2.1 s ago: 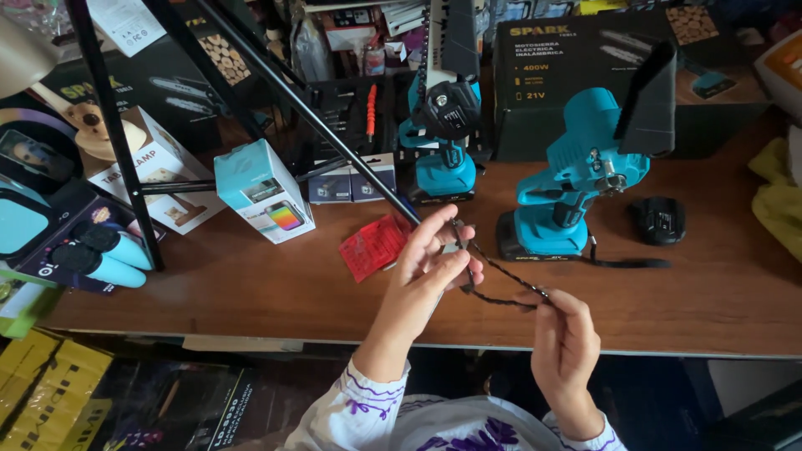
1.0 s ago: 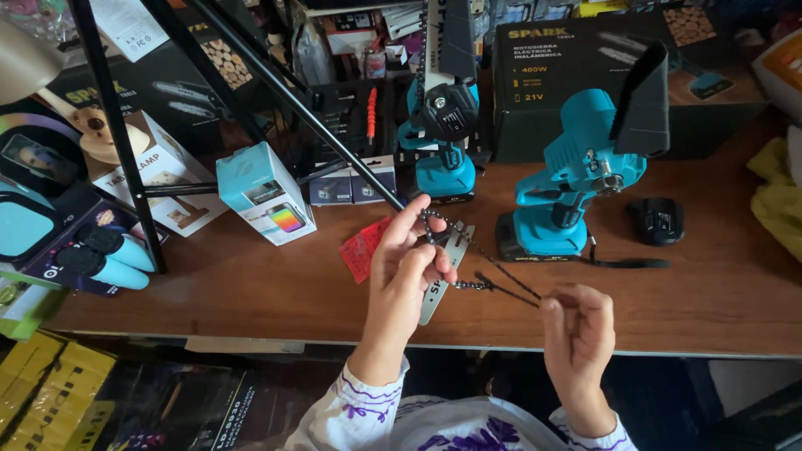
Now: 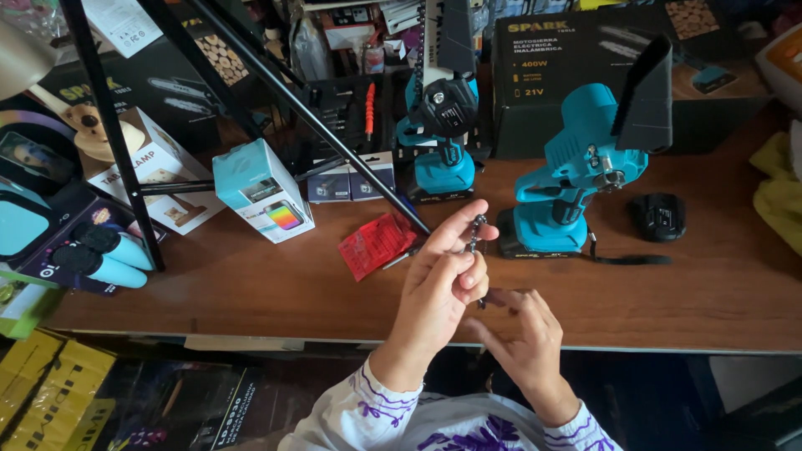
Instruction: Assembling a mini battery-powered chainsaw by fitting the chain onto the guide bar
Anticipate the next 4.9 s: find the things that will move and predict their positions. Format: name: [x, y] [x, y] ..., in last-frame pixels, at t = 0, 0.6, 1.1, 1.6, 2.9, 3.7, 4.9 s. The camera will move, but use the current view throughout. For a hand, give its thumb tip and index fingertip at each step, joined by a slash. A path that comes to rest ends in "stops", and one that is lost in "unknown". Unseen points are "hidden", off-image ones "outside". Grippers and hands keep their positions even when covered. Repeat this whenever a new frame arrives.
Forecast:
metal chainsaw chain loop: [479, 257] [490, 268] [505, 290] [510, 298] [510, 292] [517, 297] [519, 309]
left hand: [468, 255]/[483, 205] [456, 257]/[467, 209] [474, 274]/[492, 263] [507, 334]/[495, 335] [497, 293]/[500, 287] [500, 307]/[515, 291] [505, 305]/[519, 286]
right hand: [467, 319]/[492, 294] [516, 299]/[525, 303] [532, 300]/[537, 309] [523, 303]/[524, 309] [506, 302]/[526, 304] [496, 313]/[518, 313] [503, 311]/[517, 320]

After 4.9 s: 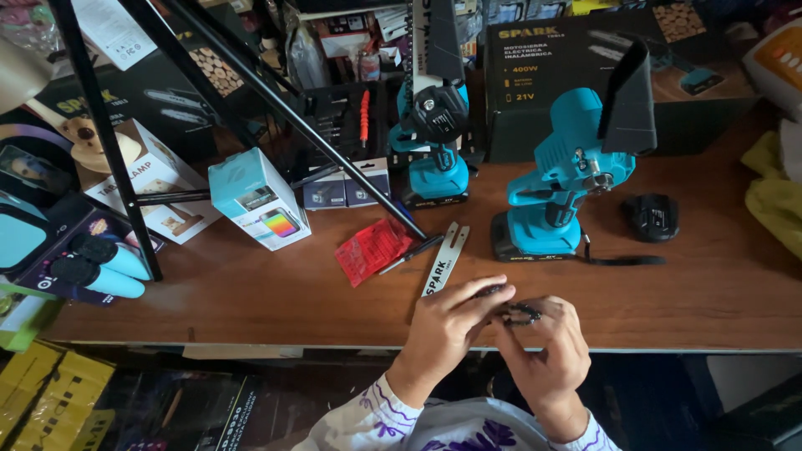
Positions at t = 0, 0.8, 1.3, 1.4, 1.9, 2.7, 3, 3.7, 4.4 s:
metal chainsaw chain loop: [514, 311] [479, 298] [500, 301] [497, 298] [481, 288] [493, 291] [488, 289] [475, 285] [474, 287]
left hand: [500, 307]/[512, 289] [443, 267]/[476, 254] [470, 285]/[492, 273] [468, 284]/[489, 274] [459, 290]/[453, 249] [455, 297]/[461, 275] [451, 289]/[457, 268] [454, 286]/[459, 262] [453, 275]/[454, 248]
right hand: [498, 314]/[512, 322] [486, 342]/[493, 339] [517, 340]/[523, 332] [484, 346]/[473, 354] [492, 314]/[498, 300] [516, 309]/[520, 301] [511, 308]/[515, 302] [507, 309]/[509, 292] [488, 343]/[483, 342]

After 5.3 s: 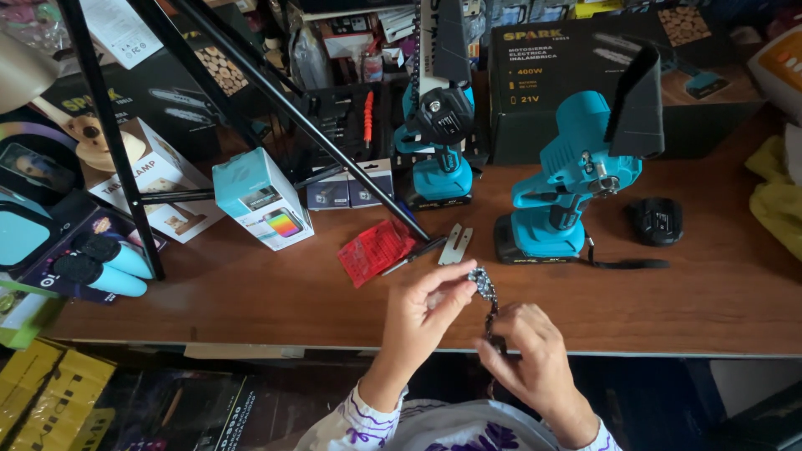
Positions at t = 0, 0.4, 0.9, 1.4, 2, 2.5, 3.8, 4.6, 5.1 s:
metal chainsaw chain loop: [487, 298] [474, 297] [501, 307] [502, 301] [505, 315] [510, 323] [510, 315] [510, 332] [497, 296]
left hand: [472, 289]/[474, 264] [462, 281]/[470, 261] [498, 297]/[507, 271] [491, 299]/[489, 282] [488, 303]/[503, 296] [493, 304]/[507, 299] [510, 325]/[505, 285] [508, 330]/[518, 303] [490, 294]/[485, 268]
right hand: [476, 342]/[494, 336] [480, 340]/[500, 316] [509, 319]/[506, 304] [537, 308]/[530, 294] [526, 311]/[520, 327] [523, 315]/[523, 313] [529, 311]/[525, 315] [527, 315]/[518, 304] [485, 319]/[507, 296]

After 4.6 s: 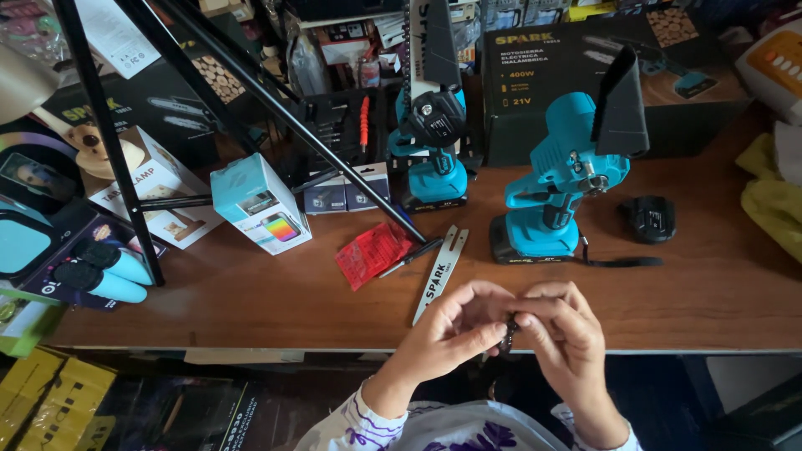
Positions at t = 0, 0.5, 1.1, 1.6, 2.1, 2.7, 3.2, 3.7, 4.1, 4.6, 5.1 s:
metal chainsaw chain loop: [506, 333] [493, 298] [493, 301] [497, 302] [509, 324] [511, 336] [506, 334] [513, 347] [492, 307] [490, 302] [509, 308]
left hand: [504, 331]/[514, 304] [485, 296]/[481, 270] [485, 298]/[487, 278] [494, 306]/[502, 284] [500, 322]/[510, 298] [488, 310]/[506, 294] [496, 314]/[516, 297] [512, 341]/[518, 312] [461, 289]/[456, 265] [478, 287]/[473, 263] [499, 328]/[491, 318]
right hand: [523, 317]/[514, 306] [482, 321]/[502, 298] [496, 322]/[510, 298] [505, 319]/[514, 312] [519, 309]/[525, 293] [510, 317]/[529, 303] [524, 311]/[521, 291] [520, 324]/[510, 299] [541, 315]/[504, 301] [497, 321]/[498, 281] [542, 300]/[534, 299]

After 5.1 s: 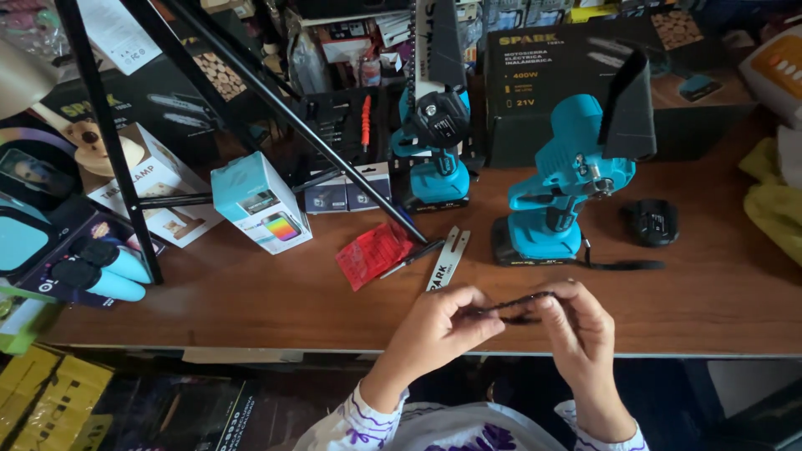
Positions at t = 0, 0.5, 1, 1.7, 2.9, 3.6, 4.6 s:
metal chainsaw chain loop: [513, 308] [507, 300] [481, 293] [479, 286] [445, 227] [438, 132] [451, 136]
left hand: [503, 328]/[494, 318] [465, 290]/[472, 292] [456, 271]/[458, 259] [467, 281]/[455, 243] [428, 224]/[400, 158] [427, 137]/[425, 128] [411, 121]/[410, 72]
right hand: [545, 300]/[537, 299] [548, 292]/[549, 289] [514, 312]/[523, 291] [488, 310]/[487, 296] [475, 242]/[477, 227] [478, 136]/[474, 126] [490, 199]/[496, 153]

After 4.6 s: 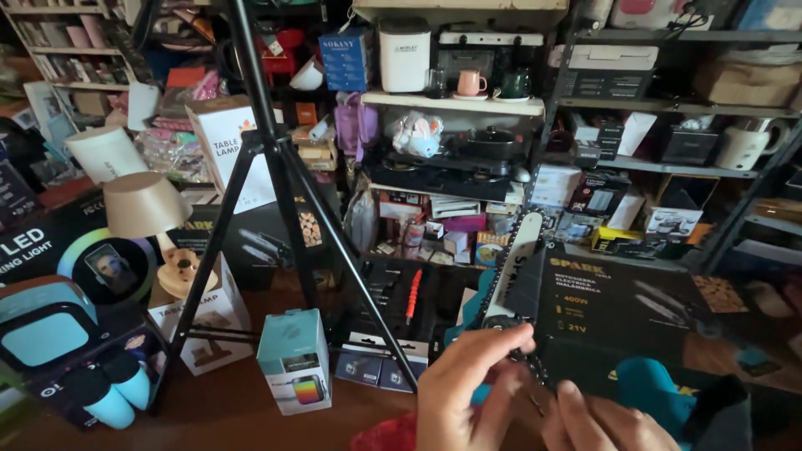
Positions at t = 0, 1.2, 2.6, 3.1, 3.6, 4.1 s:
metal chainsaw chain loop: [533, 367] [543, 399] [565, 433] [541, 421] [477, 368] [483, 361]
left hand: [515, 364]/[529, 327] [541, 389]/[557, 371] [551, 446]/[555, 376] [524, 420]/[500, 363] [434, 383]/[372, 305] [412, 353]/[364, 291]
right hand: [552, 432]/[567, 387] [542, 431]/[542, 440] outside/[549, 400] [579, 411]/[608, 373] [546, 423]/[560, 368] [563, 408]/[567, 399]

